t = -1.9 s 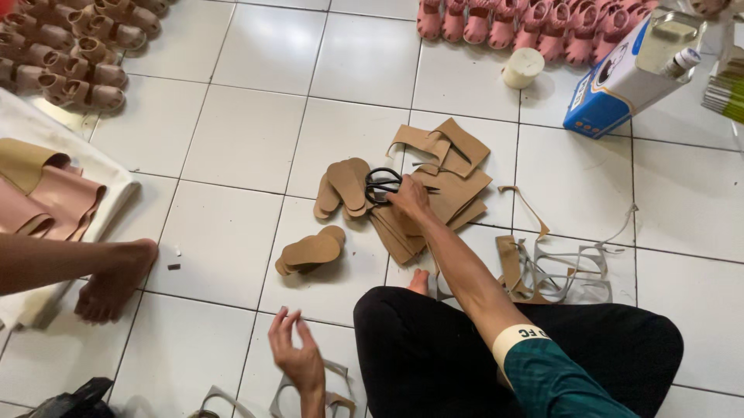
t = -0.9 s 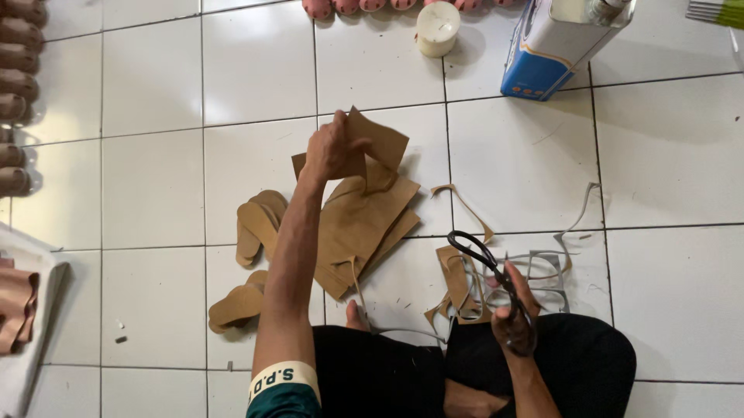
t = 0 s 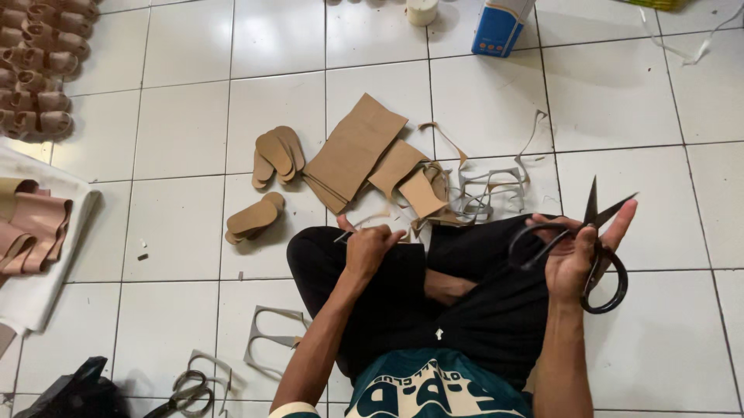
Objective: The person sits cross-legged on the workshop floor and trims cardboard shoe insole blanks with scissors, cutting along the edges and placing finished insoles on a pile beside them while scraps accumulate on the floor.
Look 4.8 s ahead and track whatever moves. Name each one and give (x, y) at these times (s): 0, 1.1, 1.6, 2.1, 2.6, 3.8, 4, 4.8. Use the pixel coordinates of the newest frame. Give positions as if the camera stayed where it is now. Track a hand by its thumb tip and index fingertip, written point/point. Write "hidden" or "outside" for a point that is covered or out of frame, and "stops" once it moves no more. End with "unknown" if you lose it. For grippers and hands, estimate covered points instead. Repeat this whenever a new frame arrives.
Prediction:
large black scissors: (581, 242) (515, 310) (510, 269) (445, 246) (454, 270) (439, 273) stops
brown cardboard insole blank: (423, 193) (425, 182) (402, 192) (364, 204) (379, 200) (373, 192) (375, 200) (384, 205)
thin grey offcut strip: (370, 223) (422, 267) stops
left hand: (408, 231)/(388, 237) (432, 183)/(424, 189) (404, 211)/(402, 201) (370, 227)/(367, 208) (388, 223)/(384, 207) (384, 218)/(379, 199) (390, 223)/(378, 195) (394, 225)/(376, 190)
right hand: (586, 232)/(628, 204) (497, 307)/(489, 298) (516, 280)/(501, 246) (442, 269)/(445, 234) (437, 275)/(437, 276) (427, 281)/(424, 261) (422, 278)/(420, 249) (425, 276)/(424, 272)

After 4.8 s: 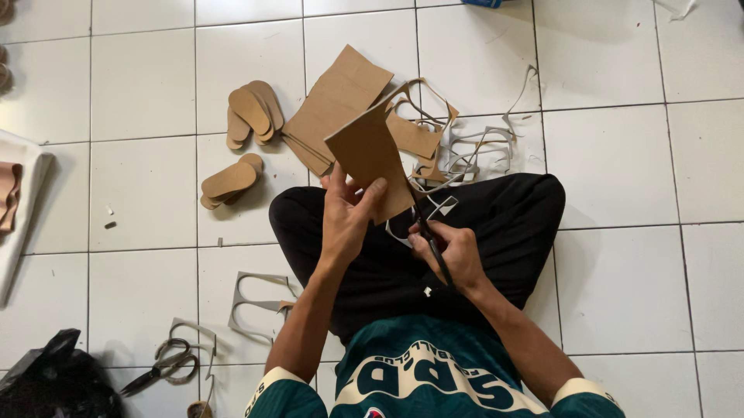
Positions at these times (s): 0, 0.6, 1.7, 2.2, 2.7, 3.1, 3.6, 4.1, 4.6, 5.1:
large black scissors: (427, 235) (432, 236) (441, 241) (431, 235) (438, 237) (440, 238) (437, 235) stops
brown cardboard insole blank: (371, 164) (383, 179) (393, 193) (393, 192) (398, 205) (400, 207) (403, 217) (402, 220) (401, 225) (403, 229)
left hand: (382, 183)/(362, 147) (395, 199)/(378, 168) (398, 199)/(381, 169) (395, 184)/(388, 164) (401, 200)/(393, 183) (404, 200)/(396, 185) (401, 200)/(397, 184) (403, 201)/(402, 186) (404, 205)/(404, 188) (410, 210)/(408, 194)
right hand: (413, 236)/(412, 233) (420, 238)/(416, 236) (427, 244)/(428, 232) (421, 241)/(419, 221) (410, 234)/(413, 213) (417, 236)/(419, 215) (417, 233)/(416, 209) (424, 232)/(421, 213) (426, 232)/(425, 225) (429, 233)/(429, 225)

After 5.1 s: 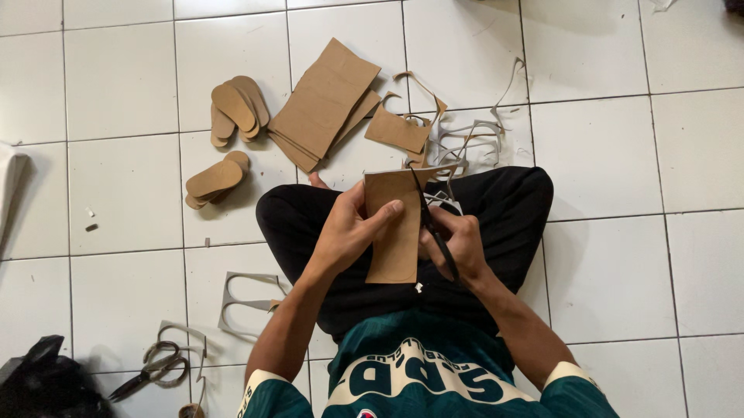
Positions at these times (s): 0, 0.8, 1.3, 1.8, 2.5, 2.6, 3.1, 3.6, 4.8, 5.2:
large black scissors: (430, 225) (432, 227) (433, 228) (433, 236) (410, 212) (411, 210) (418, 214) (421, 215) (427, 220) (428, 220)
brown cardboard insole blank: (393, 225) (389, 232) (383, 231) (371, 228) (352, 193) (357, 198) stops
left hand: (400, 206)/(397, 190) (403, 211)/(402, 194) (400, 212)/(390, 204) (386, 217)/(382, 207) (374, 181)/(351, 155) (380, 187)/(353, 160) (385, 193)/(349, 160) (389, 195)/(367, 159) (389, 203)/(379, 165) (388, 202)/(384, 165)
right hand: (419, 229)/(419, 220) (422, 234)/(419, 217) (423, 236)/(420, 220) (422, 239)/(423, 229) (392, 210)/(393, 195) (394, 207)/(395, 191) (400, 210)/(403, 212) (403, 213)/(403, 212) (410, 222)/(409, 207) (409, 223)/(410, 205)

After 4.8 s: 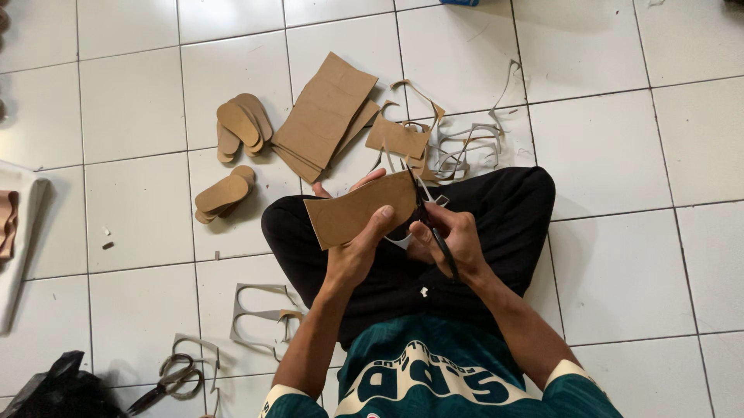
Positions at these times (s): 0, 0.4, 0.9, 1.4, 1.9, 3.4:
brown cardboard insole blank: (360, 209) (362, 205) (365, 207) (365, 200) (360, 172) (366, 170)
left hand: (389, 209)/(378, 172) (388, 208)/(382, 172) (391, 213)/(391, 177) (390, 211)/(392, 174) (385, 188)/(372, 173) (385, 192)/(377, 173)

